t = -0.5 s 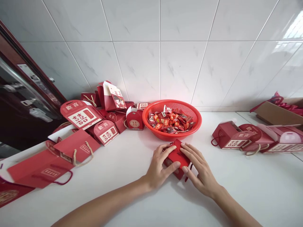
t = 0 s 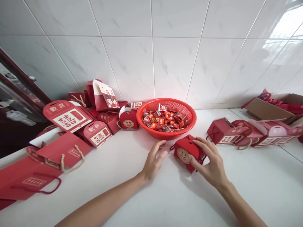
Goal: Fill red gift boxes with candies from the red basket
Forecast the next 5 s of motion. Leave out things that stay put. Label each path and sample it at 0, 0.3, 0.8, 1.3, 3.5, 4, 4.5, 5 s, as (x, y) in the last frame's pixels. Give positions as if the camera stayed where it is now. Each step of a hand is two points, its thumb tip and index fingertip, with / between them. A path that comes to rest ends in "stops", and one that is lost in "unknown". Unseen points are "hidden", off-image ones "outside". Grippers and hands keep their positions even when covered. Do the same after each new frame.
small red gift box with round gold emblem: (188, 153) (200, 136) (208, 133) stops
red gift box with arched flaps and cream label: (67, 118) (67, 118) (67, 118) (67, 118) (67, 110) (150, 156) (163, 157) (164, 155)
left hand: (165, 150)/(166, 142) (168, 152)/(170, 146) (168, 153)/(170, 148) (169, 153)/(171, 149) (54, 99)/(51, 96) (135, 154)/(142, 157) (158, 176)/(165, 176) (162, 148)/(165, 148)
right hand: (190, 153)/(192, 141) (198, 135)/(205, 126) (186, 144)/(186, 146) (186, 137)/(188, 129) (170, 155)/(169, 160) (181, 147)/(178, 147) (167, 163)/(163, 163) (165, 162)/(161, 162)

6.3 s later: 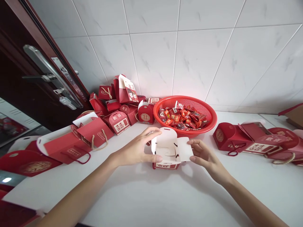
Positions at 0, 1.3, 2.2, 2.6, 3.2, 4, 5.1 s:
red gift box with arched flaps and cream label: (169, 151) (169, 158) stops
left hand: (163, 160)/(164, 134) (167, 142)/(170, 134) (176, 121)/(178, 116) (176, 116)/(177, 113) (178, 129)/(179, 125) (181, 119)/(178, 117) (177, 113)/(180, 107)
right hand: (190, 155)/(188, 146) (203, 116)/(200, 116) (188, 123)/(189, 121) (190, 117)/(191, 115) (189, 116)/(191, 115) (187, 115)/(191, 114) (186, 129)/(186, 128)

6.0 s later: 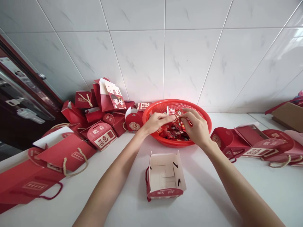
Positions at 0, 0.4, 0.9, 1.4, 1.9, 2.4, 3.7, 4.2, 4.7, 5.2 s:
bunch of red candy packets with white label: (170, 113) (171, 118) (172, 115) (174, 114) (175, 117) (158, 108) (158, 111) (162, 112) stops
left hand: (177, 116)/(174, 123) (180, 125)/(178, 127) (179, 122)/(179, 121) (173, 119)/(175, 108) (176, 117)/(177, 111) (157, 106)/(153, 102) (159, 110)/(157, 108) (163, 113)/(165, 111) (166, 113)/(164, 110) (163, 112)/(162, 108)
right hand: (184, 117)/(181, 120) (183, 116)/(185, 120) (186, 113)/(188, 114) (190, 111)/(190, 110) (180, 123)/(183, 119) (177, 109)/(178, 109) (178, 103)/(176, 107) (167, 119)/(169, 112) (163, 122)/(167, 112) (173, 110)/(177, 109)

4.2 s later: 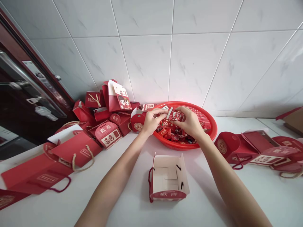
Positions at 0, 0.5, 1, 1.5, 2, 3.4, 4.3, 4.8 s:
bunch of red candy packets with white label: (167, 114) (168, 115) (168, 112) (167, 114) (168, 114) (163, 110) (159, 109) (160, 109)
left hand: (167, 115)/(169, 113) (170, 115)/(168, 112) (167, 114)/(166, 110) (169, 115)/(165, 110) (168, 114)/(165, 109) (161, 109)/(157, 106) (158, 108)/(154, 106) (157, 107)/(153, 105)
right hand: (171, 121)/(173, 114) (167, 123)/(172, 114) (178, 112)/(182, 111) (178, 110)/(181, 111) (183, 109)/(185, 111) (180, 111)/(178, 111) (165, 125)/(161, 122) (178, 126)/(174, 115)

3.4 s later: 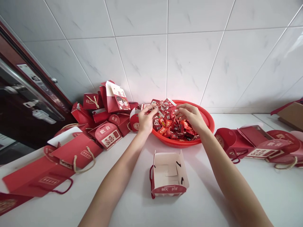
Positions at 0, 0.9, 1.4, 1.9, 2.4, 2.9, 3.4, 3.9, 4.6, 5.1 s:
bunch of red candy packets with white label: (162, 109) (157, 108) (159, 108) (166, 112) (166, 113) (167, 113) (167, 114) (168, 115) (169, 115) (168, 107)
red wrapped candy with yellow label: hidden hidden (176, 118) (176, 122) (177, 119) (178, 117) (180, 116) (182, 117) (187, 116) (185, 121)
left hand: (160, 109)/(155, 105) (157, 107)/(152, 105) (156, 106)/(152, 105) (164, 111)/(164, 109) (166, 113)/(168, 112) (167, 114)/(170, 114) (168, 115)/(170, 115) (166, 116)/(170, 116) (166, 113)/(168, 112) (169, 110)/(168, 101)
right hand: (178, 109)/(177, 110) (164, 124)/(160, 121) (177, 124)/(172, 114) (176, 125)/(175, 124) (178, 122)/(176, 118) (180, 120)/(178, 116) (182, 117)/(181, 115) (182, 118)/(182, 115) (184, 117)/(185, 112) (184, 124)/(185, 118)

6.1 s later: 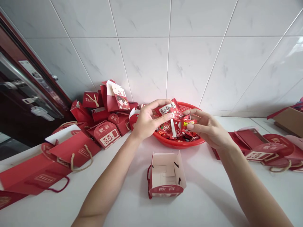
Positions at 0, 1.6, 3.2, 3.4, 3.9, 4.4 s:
red gift box with arched flaps and cream label: (167, 175) (167, 175) (167, 175) (167, 175) (173, 186) (173, 185)
bunch of red candy packets with white label: (169, 114) (185, 163) (179, 175) (181, 173) (180, 187) hidden
red wrapped candy with yellow label: (188, 124) (222, 173) (207, 224) outside outside (232, 211)
left hand: (175, 114)/(172, 103) (157, 182)/(160, 188) (168, 183)/(177, 185) (169, 181)/(180, 185) (176, 193)/(183, 190) (174, 183)/(174, 194)
right hand: (186, 124)/(184, 116) (218, 182)/(201, 166) (213, 221)/outside (210, 226)/outside outside (230, 209)/(218, 207)

